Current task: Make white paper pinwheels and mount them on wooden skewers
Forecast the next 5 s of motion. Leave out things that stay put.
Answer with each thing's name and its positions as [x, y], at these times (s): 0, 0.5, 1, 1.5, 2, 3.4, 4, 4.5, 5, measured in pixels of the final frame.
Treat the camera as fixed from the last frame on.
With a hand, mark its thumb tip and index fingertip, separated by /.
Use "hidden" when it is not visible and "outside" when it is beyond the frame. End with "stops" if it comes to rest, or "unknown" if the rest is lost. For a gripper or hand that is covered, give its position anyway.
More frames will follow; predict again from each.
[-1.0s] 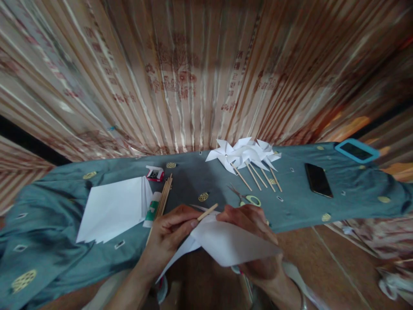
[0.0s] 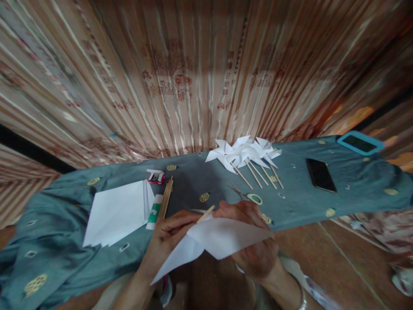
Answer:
white paper pinwheel: [210, 237] [210, 237] [208, 238] [207, 238] [207, 239] [202, 215] [200, 218] stops
wooden skewer: [192, 225] [192, 226] [192, 226] [192, 227] [192, 227] hidden [178, 236] stops
left hand: [198, 224]/[203, 223] [196, 224]/[203, 225] [197, 223]/[203, 227] [198, 225]/[203, 225] [197, 226]/[202, 226] [190, 224]/[197, 225] [191, 228]/[192, 242] [189, 229]/[190, 241] [193, 231]/[190, 243]
right hand: [220, 221]/[216, 208] [219, 222]/[215, 207] [217, 221]/[214, 206] [217, 222]/[212, 206] [216, 223]/[214, 209] [207, 213]/[199, 199] [203, 216]/[197, 213] stops

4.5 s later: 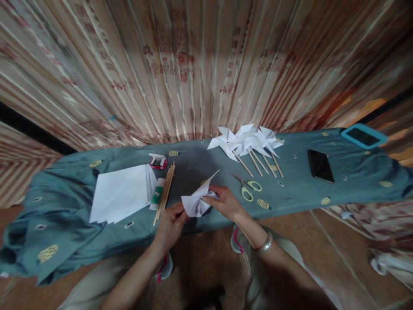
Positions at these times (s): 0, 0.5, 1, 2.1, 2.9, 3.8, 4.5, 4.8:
white paper pinwheel: [199, 200] [199, 199] [200, 200] [207, 224] [201, 223] [206, 199] [211, 199] [199, 203]
wooden skewer: [178, 215] [180, 214] [179, 215] [166, 235] [161, 239] [179, 217] [195, 234] [201, 242]
left hand: [190, 210]/[191, 220] [194, 211]/[190, 221] [193, 211]/[190, 224] [178, 229]/[188, 227] [171, 233]/[184, 225] [186, 215]/[191, 212] unknown
right hand: [201, 199]/[197, 195] [203, 197]/[198, 194] [202, 200]/[199, 196] [211, 220]/[200, 219] [208, 219]/[197, 220] [207, 197]/[204, 195] [211, 198]/[211, 197] [200, 201]/[201, 200]

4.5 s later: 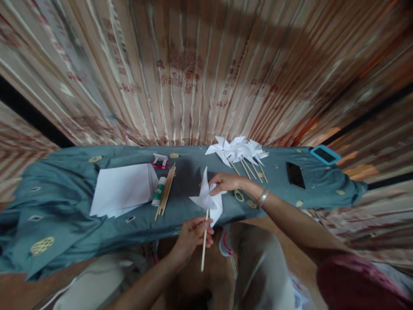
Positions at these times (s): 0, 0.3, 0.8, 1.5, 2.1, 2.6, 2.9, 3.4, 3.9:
white paper pinwheel: [210, 197] [197, 202] [198, 201] [199, 203] [198, 204] [198, 203] [199, 198] [193, 181] [195, 167]
wooden skewer: [195, 229] [200, 236] [200, 236] [199, 235] [198, 237] [199, 236] [198, 233] [194, 214] [197, 197]
right hand: [210, 196]/[210, 196] [199, 200]/[200, 200] [199, 201]/[201, 197] [199, 202]/[202, 200] [199, 202]/[205, 200] [199, 202]/[204, 199] [198, 198]/[203, 195] [199, 171]/[200, 156] [210, 182]/[207, 176]

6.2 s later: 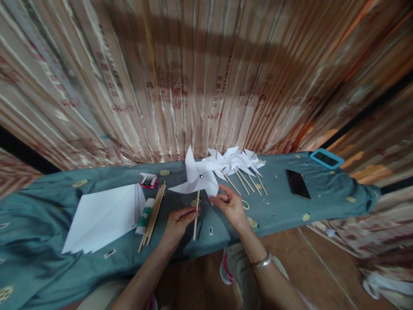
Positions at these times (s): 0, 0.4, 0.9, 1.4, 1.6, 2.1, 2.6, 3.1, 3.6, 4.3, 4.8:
white paper pinwheel: [200, 177] [199, 177] [200, 178] [184, 170] [190, 167] [217, 160] [217, 163] stops
wooden skewer: [197, 211] [194, 213] [195, 213] [192, 203] [197, 198] [227, 181] stops
white square paper sheet: [103, 216] [103, 216] [103, 216] [103, 216] [103, 216] [103, 216] [103, 216] [103, 216] [102, 216] [103, 218] [103, 207]
left hand: [199, 213]/[199, 209] [196, 214]/[197, 210] [197, 215]/[198, 212] [195, 205]/[193, 202] [197, 203]/[195, 199] [194, 212]/[194, 206] [188, 220]/[191, 214] [130, 222]/[132, 211] [118, 231]/[126, 226] [110, 226]/[114, 229] [112, 224]/[118, 221]
right hand: [208, 198]/[212, 188] [226, 188]/[226, 184] [210, 198]/[210, 190] [191, 221]/[193, 221] [196, 216]/[197, 219] [230, 190]/[231, 195] [231, 187]/[232, 191] [176, 216]/[172, 211] [175, 215]/[170, 212] [175, 214]/[171, 213] [181, 208]/[177, 203]

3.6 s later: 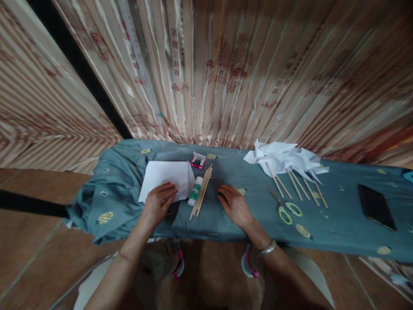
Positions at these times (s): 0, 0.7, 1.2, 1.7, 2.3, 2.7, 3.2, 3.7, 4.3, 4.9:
white square paper sheet: [164, 179] [166, 180] [173, 171] [243, 199] [245, 195] [241, 193] [237, 191] stops
left hand: [174, 194]/[178, 193] [171, 188]/[171, 192] [179, 187]/[181, 186] [243, 228]/[248, 230] [228, 202]/[229, 192] [230, 213]/[241, 202] [239, 225]/[239, 205] stops
right hand: [220, 195]/[215, 192] [219, 194]/[215, 192] [227, 191]/[223, 185] [264, 206]/[269, 182] [256, 202]/[250, 199] [251, 197]/[246, 189] [251, 196]/[244, 189] [250, 196]/[244, 189] [246, 206]/[240, 196] [245, 204]/[239, 195]

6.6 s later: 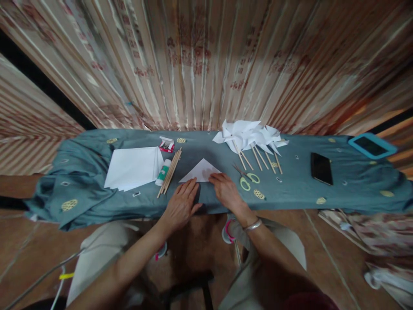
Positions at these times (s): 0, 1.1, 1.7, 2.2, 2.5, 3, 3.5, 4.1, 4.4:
white square paper sheet: [202, 172] [214, 181] [206, 182] [204, 182] [203, 182] [204, 182] [205, 183] [210, 178] [210, 177]
left hand: [198, 201]/[198, 185] [209, 202]/[213, 190] [214, 208]/[214, 193] [212, 209]/[211, 192] [212, 209]/[211, 193] [204, 197]/[203, 183] [201, 195]/[200, 180] stops
right hand: [215, 183]/[206, 180] [227, 191]/[221, 190] [208, 176]/[205, 177] [203, 176]/[201, 177] [203, 176]/[201, 176] [202, 176]/[201, 176] [203, 176]/[201, 176] [207, 199]/[203, 192] [214, 210]/[203, 196]

